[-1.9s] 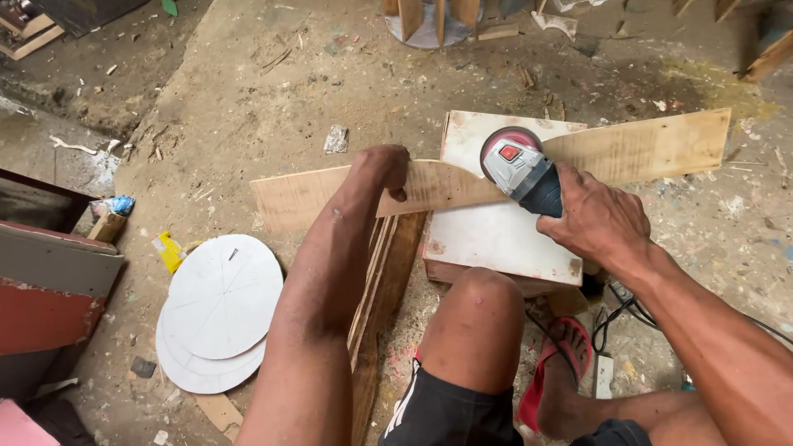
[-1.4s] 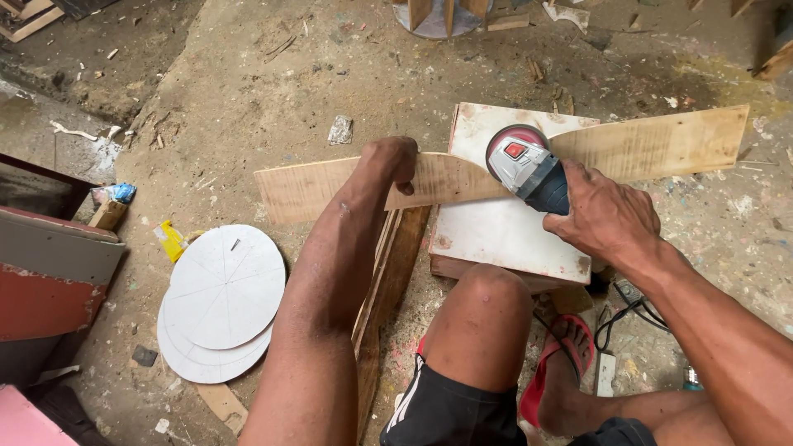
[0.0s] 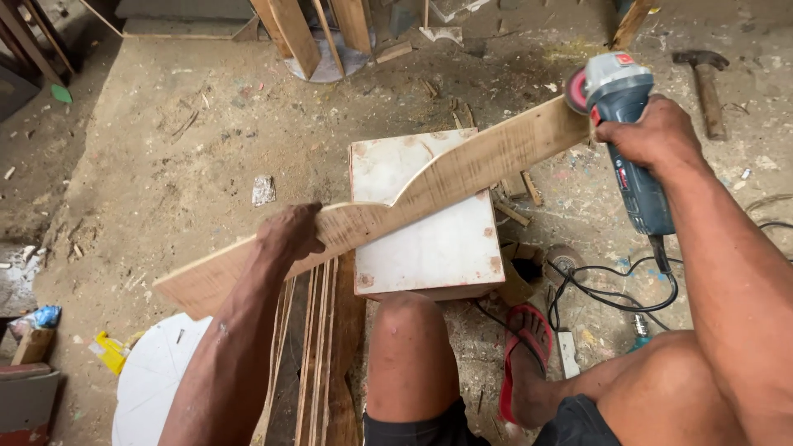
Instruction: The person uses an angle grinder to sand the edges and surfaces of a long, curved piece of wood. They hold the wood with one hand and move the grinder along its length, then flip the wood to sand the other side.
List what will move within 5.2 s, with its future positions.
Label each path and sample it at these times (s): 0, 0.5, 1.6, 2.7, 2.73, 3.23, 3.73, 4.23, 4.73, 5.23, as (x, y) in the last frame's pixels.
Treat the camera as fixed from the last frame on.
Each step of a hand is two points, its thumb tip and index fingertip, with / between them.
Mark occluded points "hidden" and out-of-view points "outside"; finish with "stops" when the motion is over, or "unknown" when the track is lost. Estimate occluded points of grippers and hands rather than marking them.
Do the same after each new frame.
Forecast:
blue and silver angle grinder: (628, 139) (590, 149) (482, 177) (479, 224) (478, 225) (516, 210) (579, 172) (626, 115) (675, 105) (730, 229)
long curved wooden plank: (394, 211) (422, 203) (413, 207) (424, 219) (423, 219) (421, 215) (427, 209) (428, 206) (432, 217) (434, 226)
left hand: (318, 236)/(320, 216) (362, 258)/(343, 235) (358, 244)/(356, 246) (397, 272)/(386, 248) (397, 272)/(386, 248) (400, 271)/(391, 249) (399, 270)/(395, 246) (397, 271)/(395, 244) (403, 284)/(399, 253) (424, 317)/(376, 271)
right hand: (601, 136)/(630, 127) (573, 173)/(607, 140) (484, 206)/(492, 156) (482, 257)/(487, 196) (481, 256)/(486, 198) (509, 234)/(525, 196) (559, 187)/(578, 165) (602, 123)/(618, 103) (662, 93)/(672, 90) (765, 202)/(751, 156)

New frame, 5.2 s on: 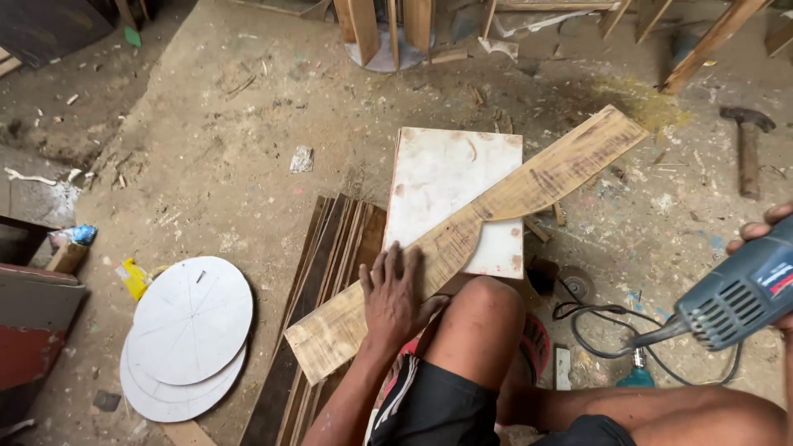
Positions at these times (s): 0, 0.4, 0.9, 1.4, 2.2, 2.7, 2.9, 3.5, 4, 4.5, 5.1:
blue and silver angle grinder: (762, 275) outside (723, 239) (498, 245) (566, 224) (525, 240) (581, 214) (503, 242) (606, 193) (691, 131) (718, 119)
long curved wooden plank: (475, 216) (476, 214) (459, 200) (447, 212) (455, 208) (451, 208) (455, 206) (451, 209) (465, 202) stops
left hand: (447, 298)/(411, 246) (386, 283)/(362, 285) (390, 237)/(376, 245) (392, 247)/(388, 246) (391, 235)/(386, 243) (387, 237)/(384, 243) (388, 237)/(384, 241) (391, 248)/(387, 248) (387, 250)/(389, 252) (389, 245)/(381, 249) (391, 245)/(384, 248)
right hand: outside outside (719, 241)/(710, 211) (468, 266)/(486, 225) (538, 228)/(553, 214) (505, 246)/(523, 217) (558, 216)/(576, 196) (476, 254)/(509, 205) (567, 201)/(599, 181) (663, 136)/(687, 120) (694, 115)/(709, 110)

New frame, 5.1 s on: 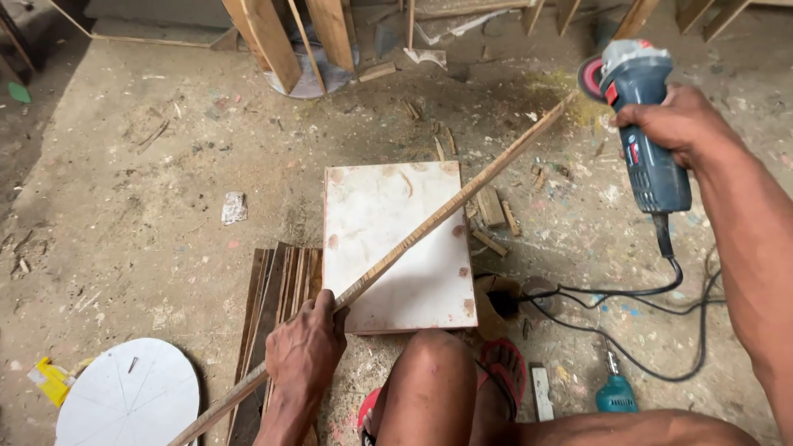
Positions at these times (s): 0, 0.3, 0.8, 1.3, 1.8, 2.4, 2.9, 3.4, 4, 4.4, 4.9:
blue and silver angle grinder: (647, 124) (645, 126) (567, 219) (449, 324) (582, 195) (673, 169) (544, 282) (506, 265) (490, 256) (454, 301) (386, 369)
long curved wooden plank: (409, 242) (409, 242) (402, 251) (391, 273) (403, 257) (420, 232) (422, 230) (430, 225) (426, 221) (410, 231) (400, 236)
left hand: (333, 312)/(325, 317) (335, 312)/(323, 316) (324, 313)/(325, 318) (319, 333)/(327, 325) (324, 324)/(321, 325) (353, 289)/(347, 294) (245, 383)/(231, 382) (297, 357)/(298, 340) (299, 350)/(304, 343) (308, 354)/(304, 356) (309, 356)/(302, 358)
right hand: (622, 122)/(636, 115) (617, 132)/(635, 116) (540, 229)/(558, 196) (422, 356)/(449, 289) (557, 202)/(569, 173) (653, 174)/(668, 159) (522, 287)/(528, 255) (481, 265)/(488, 242) (466, 258)/(473, 238) (415, 321)/(438, 268) (356, 406)/(371, 334)

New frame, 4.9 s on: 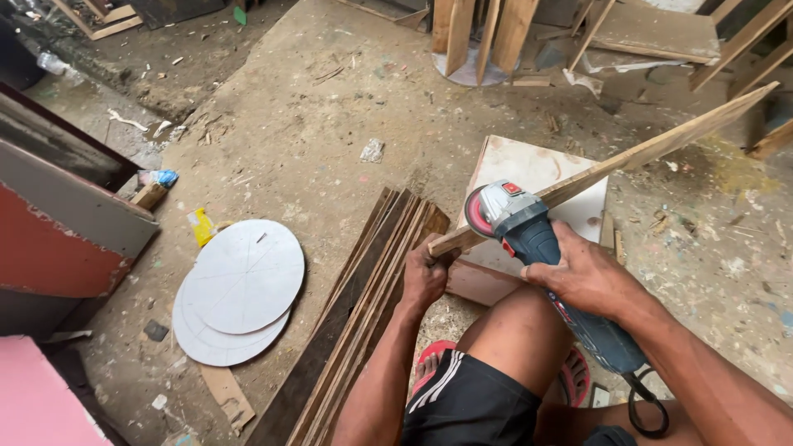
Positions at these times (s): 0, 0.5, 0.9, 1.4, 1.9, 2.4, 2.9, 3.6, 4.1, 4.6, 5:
blue and silver angle grinder: (549, 264) (508, 276) (502, 279) (517, 274) (511, 282) (610, 247) (662, 205) (576, 255) (510, 279) (616, 239) (665, 202)
long curved wooden plank: (592, 176) (600, 169) (599, 170) (601, 168) (602, 168) (600, 172) (612, 165) (604, 167) (601, 168) (614, 167) (616, 168)
left hand: (464, 248)/(459, 247) (458, 246)/(458, 249) (455, 247)/(456, 256) (461, 247)/(460, 250) (458, 250)/(459, 255) (457, 256)/(462, 254) (460, 255)/(465, 253) (467, 253)/(466, 253) (458, 256)/(459, 264) (464, 255)/(469, 253) (464, 256)/(468, 254)
right hand: (522, 276)/(538, 241) (491, 290)/(498, 234) (483, 295)/(494, 239) (494, 288)/(507, 234) (489, 291)/(507, 238) (588, 248)/(597, 231) (639, 200)/(648, 200) (550, 262)/(570, 237) (489, 298)/(507, 242) (588, 240)/(608, 216) (639, 198)/(656, 188)

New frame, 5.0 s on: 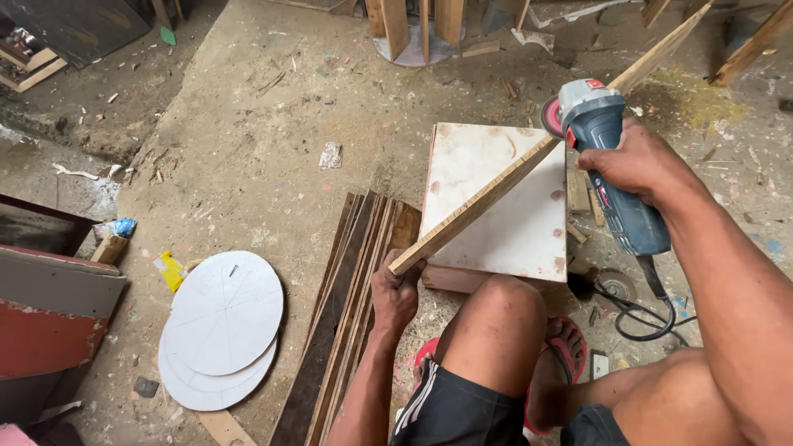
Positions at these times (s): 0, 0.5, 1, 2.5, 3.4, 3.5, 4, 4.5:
blue and silver angle grinder: (611, 165) (550, 226) (488, 271) (511, 237) (520, 238) (539, 230) (634, 189) (710, 186)
long curved wooden plank: (554, 140) (552, 140) (563, 136) (547, 157) (529, 198) (526, 201) (464, 219) (446, 239)
left hand: (421, 263)/(424, 259) (429, 260)/(428, 262) (430, 260)/(428, 264) (405, 246)/(393, 235) (373, 290)/(364, 284) (363, 295)/(358, 289) (277, 338)/(277, 328) (286, 368)/(292, 352)
right hand: (583, 166)/(600, 151) (516, 240)/(538, 209) (465, 292)/(484, 236) (479, 262)/(500, 227) (493, 251)/(509, 222) (520, 239)/(530, 211) (610, 191)/(625, 171) (686, 178)/(700, 174)

